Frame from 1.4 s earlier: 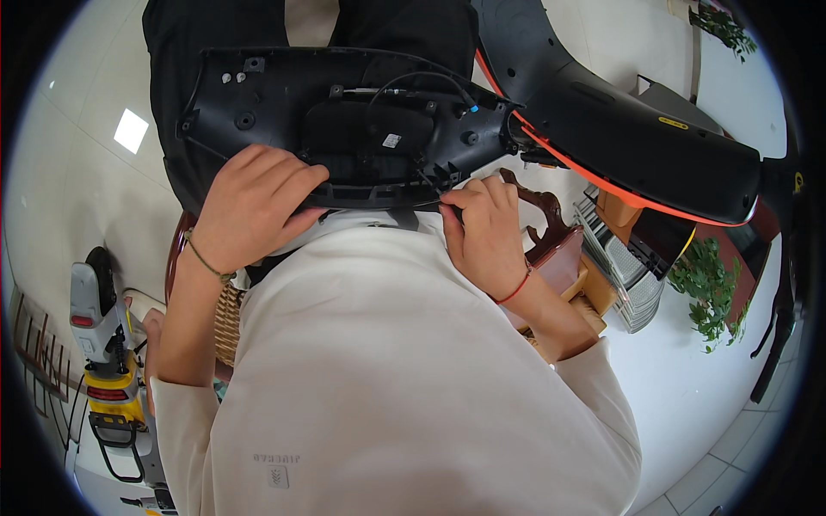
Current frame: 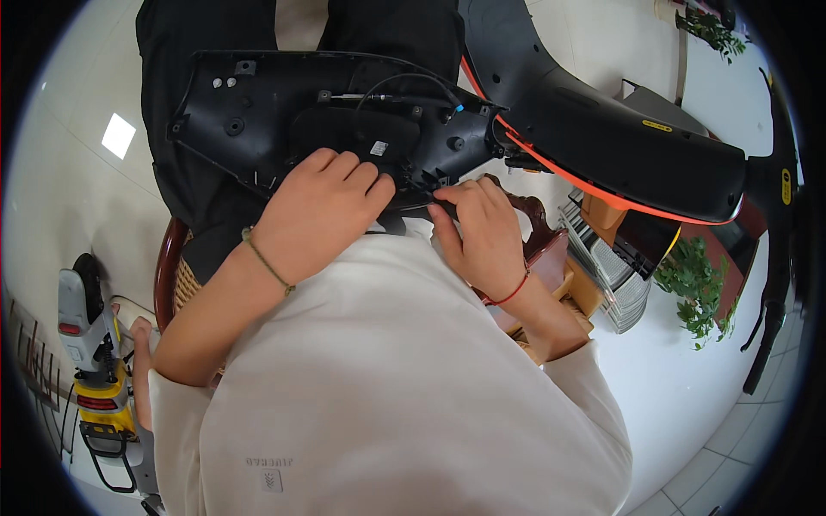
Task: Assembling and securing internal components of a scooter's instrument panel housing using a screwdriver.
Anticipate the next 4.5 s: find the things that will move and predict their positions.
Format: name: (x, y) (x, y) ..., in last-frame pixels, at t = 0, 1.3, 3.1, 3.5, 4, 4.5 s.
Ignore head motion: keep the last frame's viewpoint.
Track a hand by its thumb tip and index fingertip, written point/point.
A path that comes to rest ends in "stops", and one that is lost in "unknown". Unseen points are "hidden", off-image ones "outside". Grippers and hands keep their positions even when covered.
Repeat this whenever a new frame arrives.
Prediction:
black-handled screwdriver: (445, 203) (488, 204) (411, 213) (397, 225) (398, 229) (287, 107)
glossy black oval cover: (368, 200) (364, 197) (324, 266) stops
left hand: (364, 208)/(372, 190) (377, 219)/(394, 187) (315, 300)/(350, 261) (318, 299)/(352, 259) (319, 299)/(347, 255) (313, 302)/(332, 264)
right hand: (436, 214)/(440, 200) (484, 209)/(489, 202) (393, 247)/(392, 231) (391, 252)/(393, 229) (385, 245)/(385, 229) (286, 127)/(288, 112)

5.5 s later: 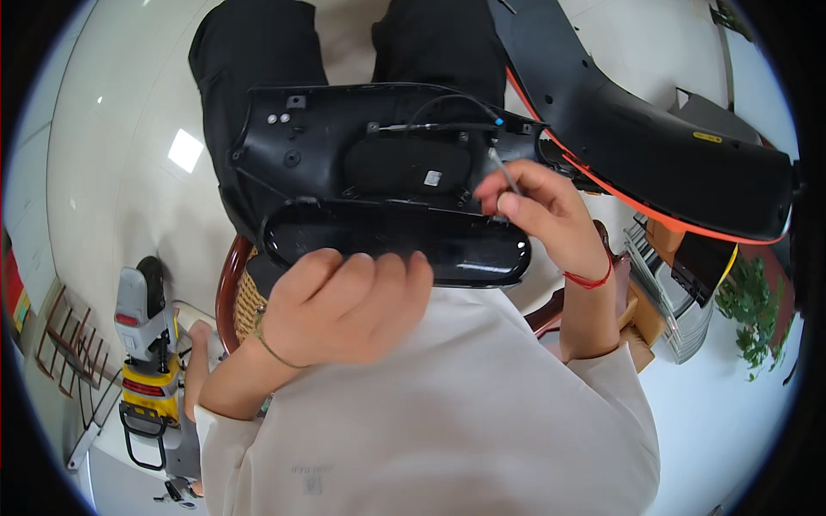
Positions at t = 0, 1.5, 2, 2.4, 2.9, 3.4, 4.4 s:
black-handled screwdriver: (514, 187) hidden (586, 134) (507, 221) (501, 220) (500, 215) (493, 217)
glossy black oval cover: (395, 244) (538, 73) stops
left hand: (385, 276)/(411, 260) (330, 256)/(335, 249) (308, 240)/(316, 252) (279, 203)/(299, 219) (293, 181)/(295, 200) (297, 190)/(298, 199) (301, 186)/(300, 199)
right hand: (496, 200)/(486, 191) (541, 107)/(536, 111) (586, 158)/(591, 125) (508, 232)/(504, 216) (498, 226)/(501, 217) (497, 212)/(510, 218) (489, 224)/(497, 215)

